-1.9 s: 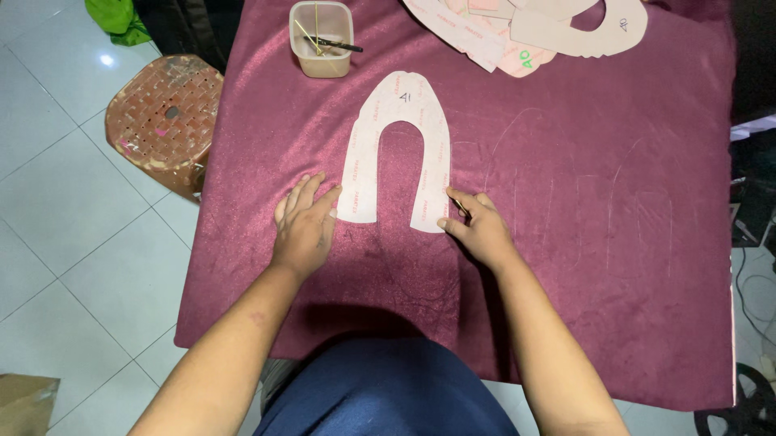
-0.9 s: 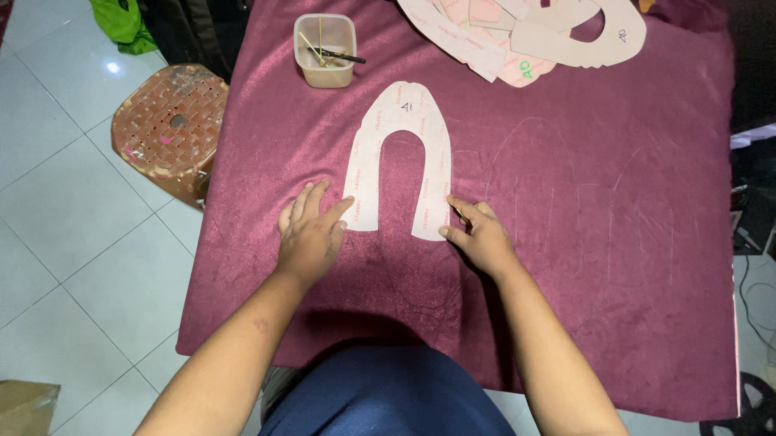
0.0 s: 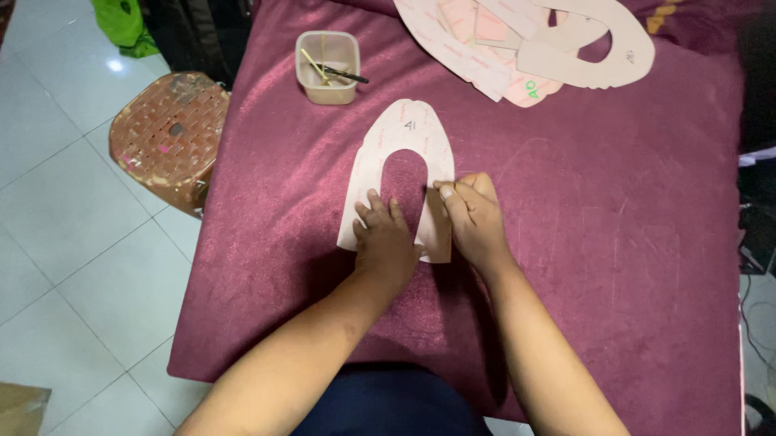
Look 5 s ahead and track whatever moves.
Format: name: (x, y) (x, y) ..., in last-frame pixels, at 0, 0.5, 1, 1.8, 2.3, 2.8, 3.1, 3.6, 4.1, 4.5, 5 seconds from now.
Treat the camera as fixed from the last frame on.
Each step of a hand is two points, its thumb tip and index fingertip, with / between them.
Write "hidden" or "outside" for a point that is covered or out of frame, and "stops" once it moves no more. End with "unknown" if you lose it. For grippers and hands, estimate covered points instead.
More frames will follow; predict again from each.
thin gold marking pen refill: (441, 188) (345, 232) (356, 190) (373, 128) (391, 108) (408, 96) (416, 99) (430, 104) (451, 130) (461, 158) (461, 225)
left hand: (425, 248)/(390, 195) (414, 258)/(415, 223) (424, 263)/(406, 228) (427, 259)/(399, 183) (422, 263)/(418, 169) (411, 264)/(425, 164) (419, 262)/(425, 164) (417, 263)/(426, 165) (419, 260)/(426, 166) (419, 261)/(423, 168) (419, 263)/(418, 166)
right hand: (445, 192)/(439, 191) (346, 222)/(344, 227) (364, 205)/(358, 207) (374, 134)/(377, 131) (389, 108)/(392, 105) (407, 96)/(411, 95) (419, 90)/(422, 90) (436, 95)/(437, 96) (458, 126)/(460, 127) (469, 154)/(469, 153) (470, 224)/(470, 221)

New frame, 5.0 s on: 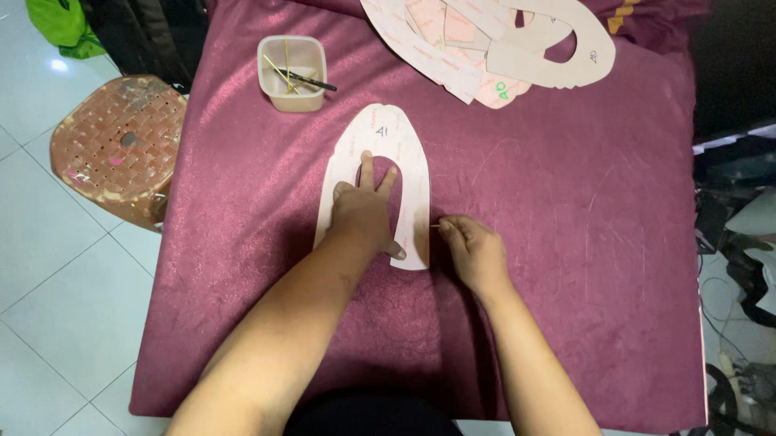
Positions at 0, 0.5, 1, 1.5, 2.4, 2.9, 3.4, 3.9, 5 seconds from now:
thin gold marking pen refill: (436, 226) (437, 249) (434, 236) (435, 263) (412, 261) (434, 262) (399, 259) (397, 256) (410, 159)
left hand: (397, 267)/(391, 168) (404, 259)/(381, 169) (402, 258)/(368, 182) (403, 255)/(365, 188) (394, 247)/(366, 183) (390, 247)/(364, 188) (345, 234)/(344, 201) (339, 232)/(344, 210) (344, 234)/(346, 214)
right hand: (445, 225)/(445, 222) (445, 240)/(444, 240) (444, 238)/(442, 237) (446, 264)/(444, 258) (420, 262)/(418, 258) (441, 260)/(442, 256) (405, 251)/(405, 251) (405, 247)/(405, 246) (417, 152)/(416, 154)

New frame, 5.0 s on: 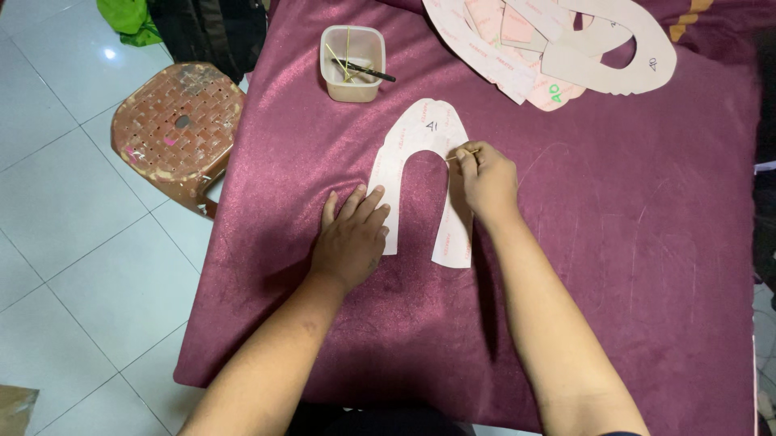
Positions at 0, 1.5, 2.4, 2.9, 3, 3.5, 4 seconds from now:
thin gold marking pen refill: (455, 157) (423, 150) (410, 206) (407, 213) (407, 226) (408, 243) (408, 248)
left hand: (383, 228)/(385, 208) (385, 230)/(386, 209) (384, 230)/(386, 208) (385, 226)/(386, 207) (384, 225)/(384, 211) (380, 225)/(385, 209) (357, 224)/(386, 207)
right hand: (463, 151)/(460, 153) (429, 146)/(425, 145) (418, 201)/(417, 201) (417, 219)/(415, 212) (417, 232)/(415, 227) (418, 246)/(416, 240) (416, 250)/(415, 243)

